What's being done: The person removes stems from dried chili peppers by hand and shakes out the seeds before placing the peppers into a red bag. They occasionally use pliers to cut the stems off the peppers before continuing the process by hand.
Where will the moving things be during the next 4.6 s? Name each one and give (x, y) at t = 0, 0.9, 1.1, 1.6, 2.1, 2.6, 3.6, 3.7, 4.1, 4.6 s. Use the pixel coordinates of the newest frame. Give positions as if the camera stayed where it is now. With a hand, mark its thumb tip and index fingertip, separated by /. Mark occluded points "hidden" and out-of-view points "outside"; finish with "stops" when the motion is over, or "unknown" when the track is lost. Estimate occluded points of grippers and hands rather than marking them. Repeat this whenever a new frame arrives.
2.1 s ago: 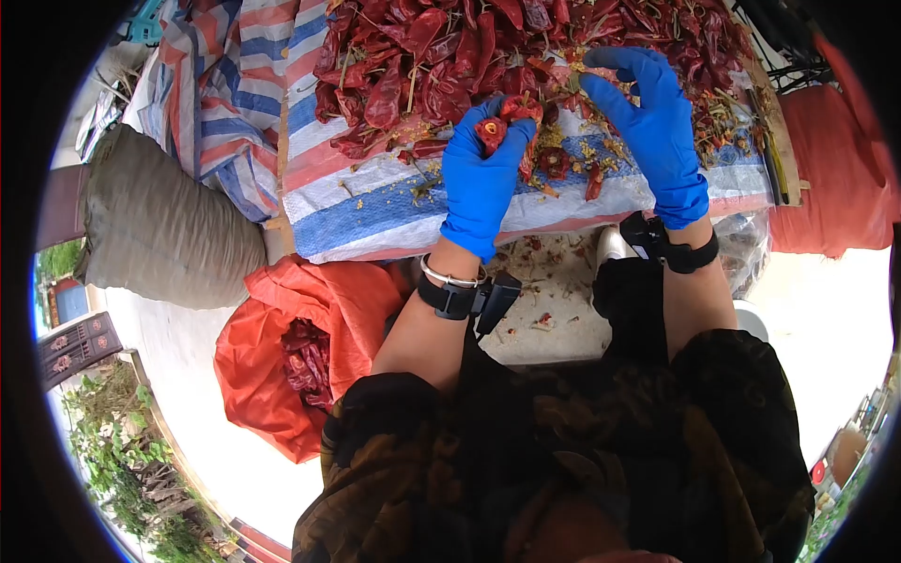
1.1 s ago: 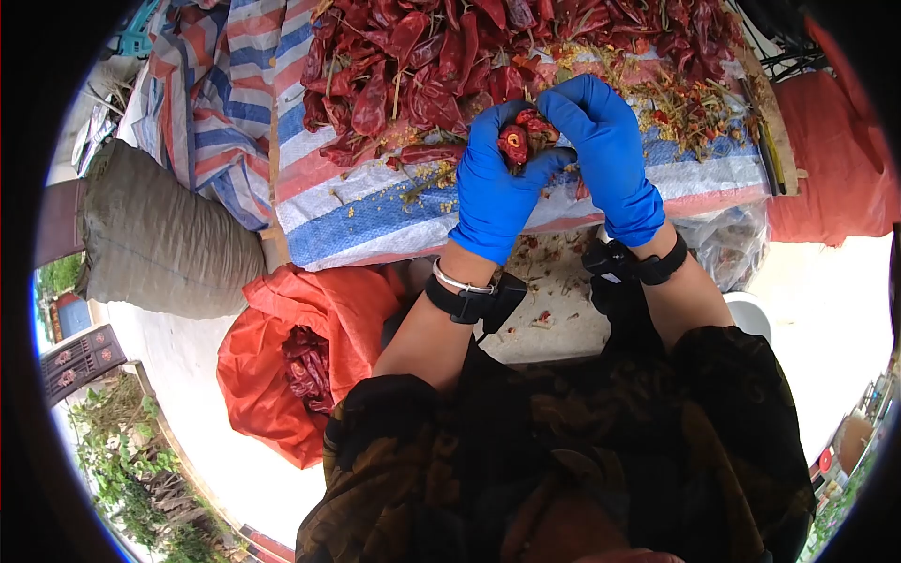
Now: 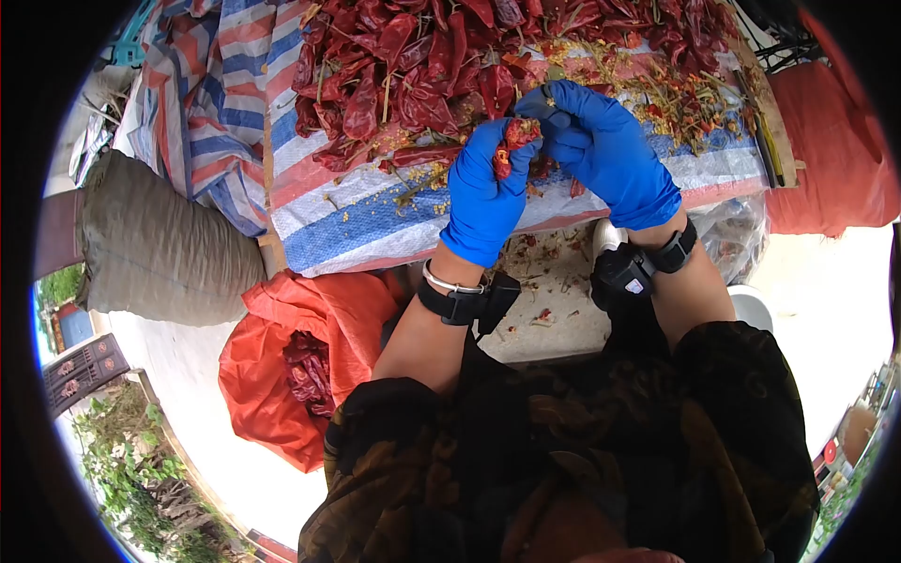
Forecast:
bunch of dried red chili peppers: (512, 144) (421, 134) (423, 133) (428, 129) (433, 133) (441, 125) (504, 153) (509, 144) (503, 131) (489, 134)
dark red dried chili pepper: hidden (498, 72) (500, 79) (509, 91) (512, 92) (478, 93) (528, 127) (531, 121) (523, 113) (514, 111)
left hand: (524, 144)/(514, 127) (456, 114)/(441, 118) (464, 113)/(444, 113) (458, 113)/(453, 114) (475, 117)/(452, 111) (486, 118)/(458, 105) (519, 152)/(511, 129) (518, 143)/(510, 125) (523, 128)/(518, 119) (531, 136)/(537, 128)
right hand: (562, 95)/(534, 101) (534, 89)/(522, 54) (520, 97)/(497, 50) (529, 93)/(527, 76) (523, 110)/(502, 58) (525, 106)/(497, 99) (536, 106)/(520, 106) (543, 100)/(534, 94) (536, 99)/(549, 99) (542, 90)/(543, 95)

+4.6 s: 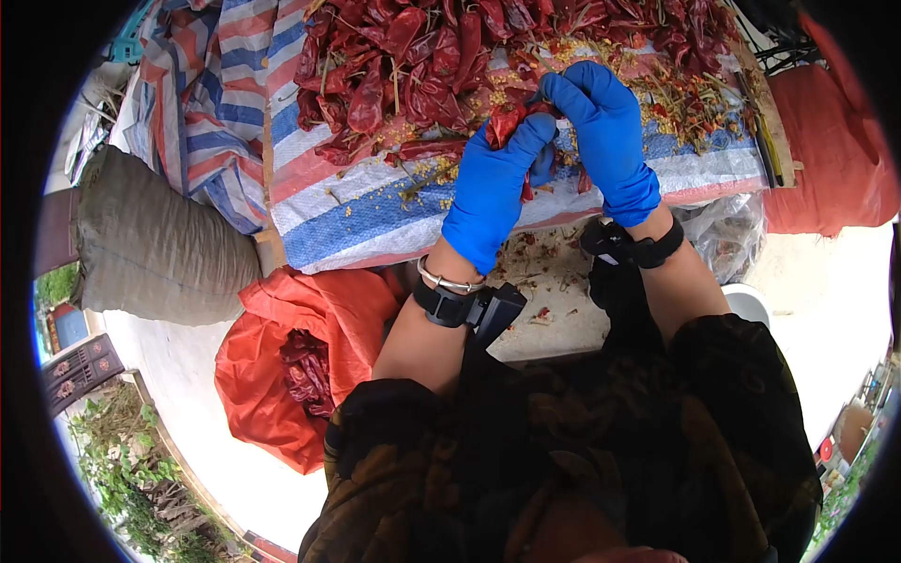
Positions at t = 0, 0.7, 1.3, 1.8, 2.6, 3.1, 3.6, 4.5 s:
bunch of dried red chili peppers: (503, 128) (468, 140) (440, 127) (431, 116) (434, 110) (461, 118) (494, 122) (452, 113)
slender dark red chili pepper: hidden (540, 101) (536, 90) (462, 92) (454, 85) hidden hidden hidden
dried red chili pepper: hidden hidden hidden hidden (513, 22) (509, 93) (524, 90) (485, 88)
left hand: (545, 131)/(550, 123) (525, 138)/(517, 132) (493, 116)/(492, 112) (473, 108)/(461, 86) (484, 101)/(458, 77) (511, 110)/(476, 90) (535, 122)/(504, 83) (510, 103)/(474, 85)
right hand: (556, 86)/(556, 91) (662, 51)/(655, 41) (566, 103)/(562, 75) (541, 93)/(531, 76) (561, 39)/(554, 33) (556, 82)/(530, 70) (544, 78)/(540, 77) (567, 54)/(566, 7)

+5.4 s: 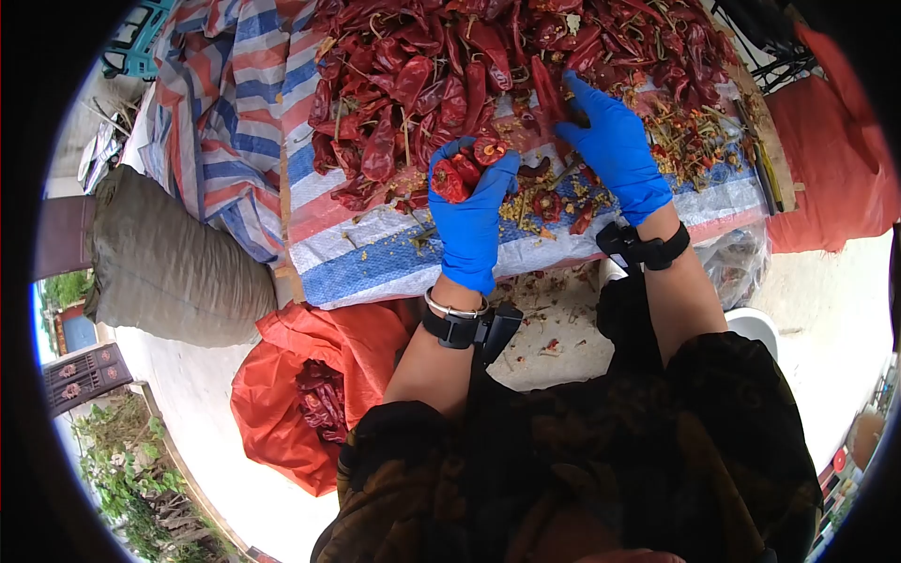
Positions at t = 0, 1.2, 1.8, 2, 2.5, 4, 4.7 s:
bunch of dried red chili peppers: (459, 173) (503, 185) (512, 185) (492, 188) (465, 192) (455, 173) (507, 187)
long dried red chili pepper: (548, 93) (528, 171) (539, 173) hidden hidden hidden hidden
long pointed red chili pepper: hidden hidden hidden hidden hidden (504, 184) (545, 179)
left hand: (514, 163)/(478, 143) (543, 185)/(511, 152) (553, 184)/(523, 159) (536, 179)/(506, 164) (521, 173)/(492, 151) (505, 188)/(489, 155) (557, 200)/(530, 169)
right hand: (564, 119)/(570, 85) (545, 146)/(539, 141) (569, 126)/(564, 115) (638, 91)/(639, 80) (579, 110)/(571, 74) (537, 168)/(533, 139) (550, 183)/(535, 150)

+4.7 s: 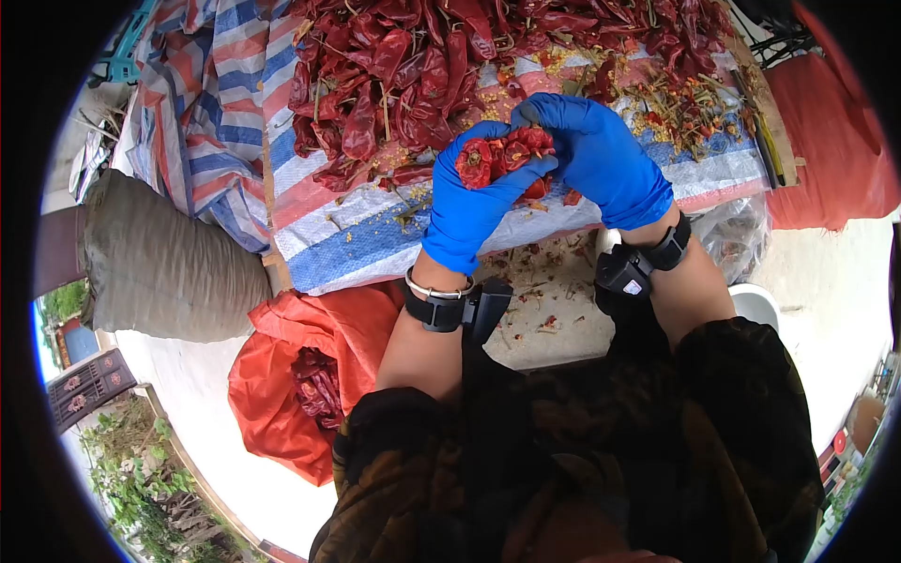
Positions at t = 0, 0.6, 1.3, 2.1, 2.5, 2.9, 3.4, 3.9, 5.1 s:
bunch of dried red chili peppers: (493, 158) (503, 143) (476, 142) (480, 167) (454, 203) (279, 410) (320, 424) hidden hidden
long pointed red chili pepper: (532, 146) (541, 129) (520, 151) (511, 169) (490, 203) (289, 383) hidden hidden hidden
left hand: (545, 168)/(516, 137) (555, 147)/(533, 128) (518, 165)/(511, 128) (482, 143)/(486, 137) (437, 189)/(454, 167) (264, 396)/(255, 377) (277, 405)/(245, 414) (453, 228)/(413, 179) (399, 139)/(398, 123)
right hand: (538, 151)/(520, 116) (565, 94)/(551, 95) (702, 42)/(684, 29) (655, 70)/(647, 56) (755, 108)/(746, 75) (707, 115)/(698, 82) (691, 118)/(679, 87) (599, 152)/(584, 126) unknown

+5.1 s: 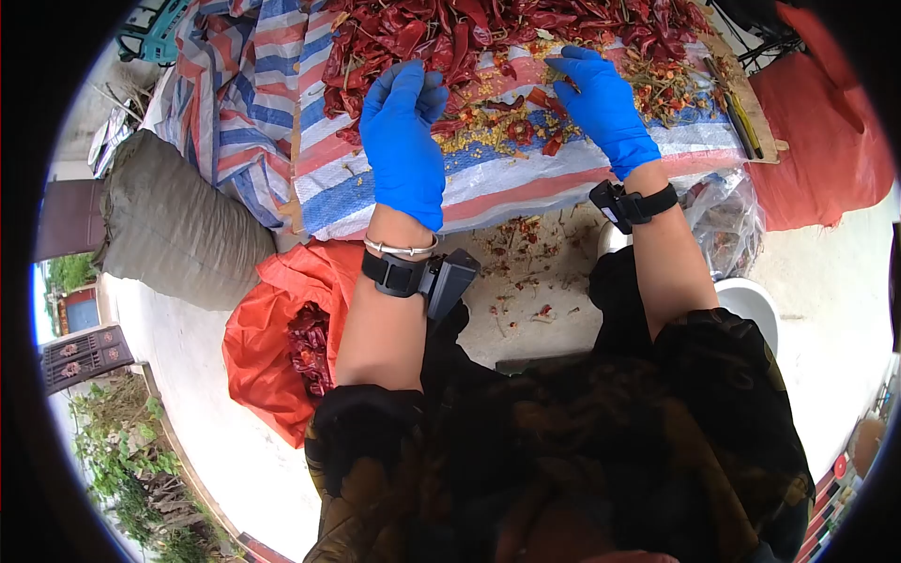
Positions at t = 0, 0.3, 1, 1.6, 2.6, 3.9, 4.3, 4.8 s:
small dark red chili pepper: hidden hidden hidden hidden (587, 59) (520, 60) (503, 94) (508, 85)
left hand: (409, 73)/(410, 66) (471, 40)/(473, 30) (144, 528)/(137, 510) unknown

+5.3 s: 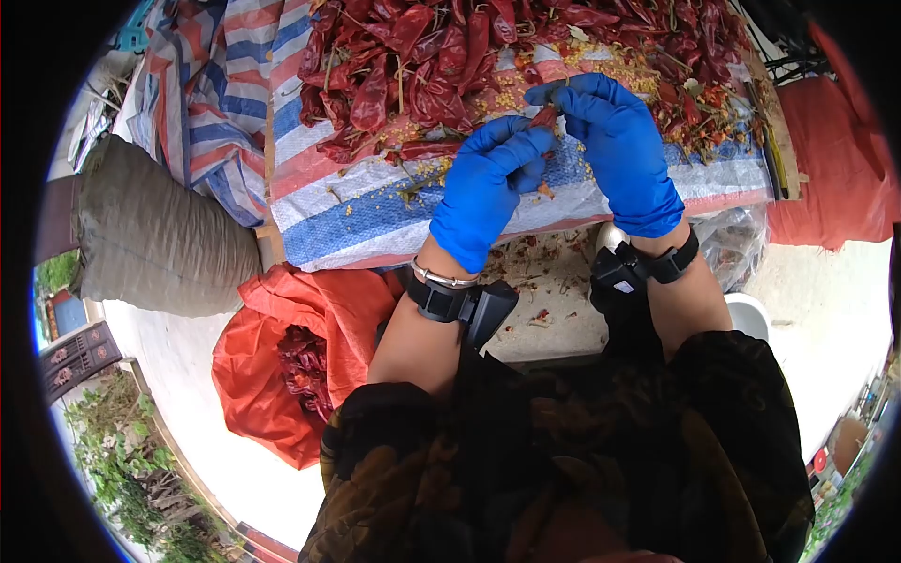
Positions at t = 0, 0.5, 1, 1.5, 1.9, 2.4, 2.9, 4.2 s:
small dark red chili pepper: (543, 118) (562, 108) (526, 108) (541, 113) (565, 46) hidden hidden hidden
broad dried red chili pepper: hidden hidden hidden hidden hidden hidden (403, 120) (510, 116)
left hand: (536, 141)/(542, 139) (551, 126)/(564, 134) (518, 128)/(528, 123) (542, 136)/(547, 128) (532, 139)/(540, 134) (506, 133)/(522, 131) (320, 161)/(341, 143) (510, 123)/(513, 100)
right hand: (578, 97)/(564, 92) (592, 81)/(575, 79) (660, 63)/(663, 39) (551, 95)/(542, 91) (615, 37)/(582, 25) (323, 360)/(279, 315) (423, 118)/(389, 77) (536, 95)/(523, 86)

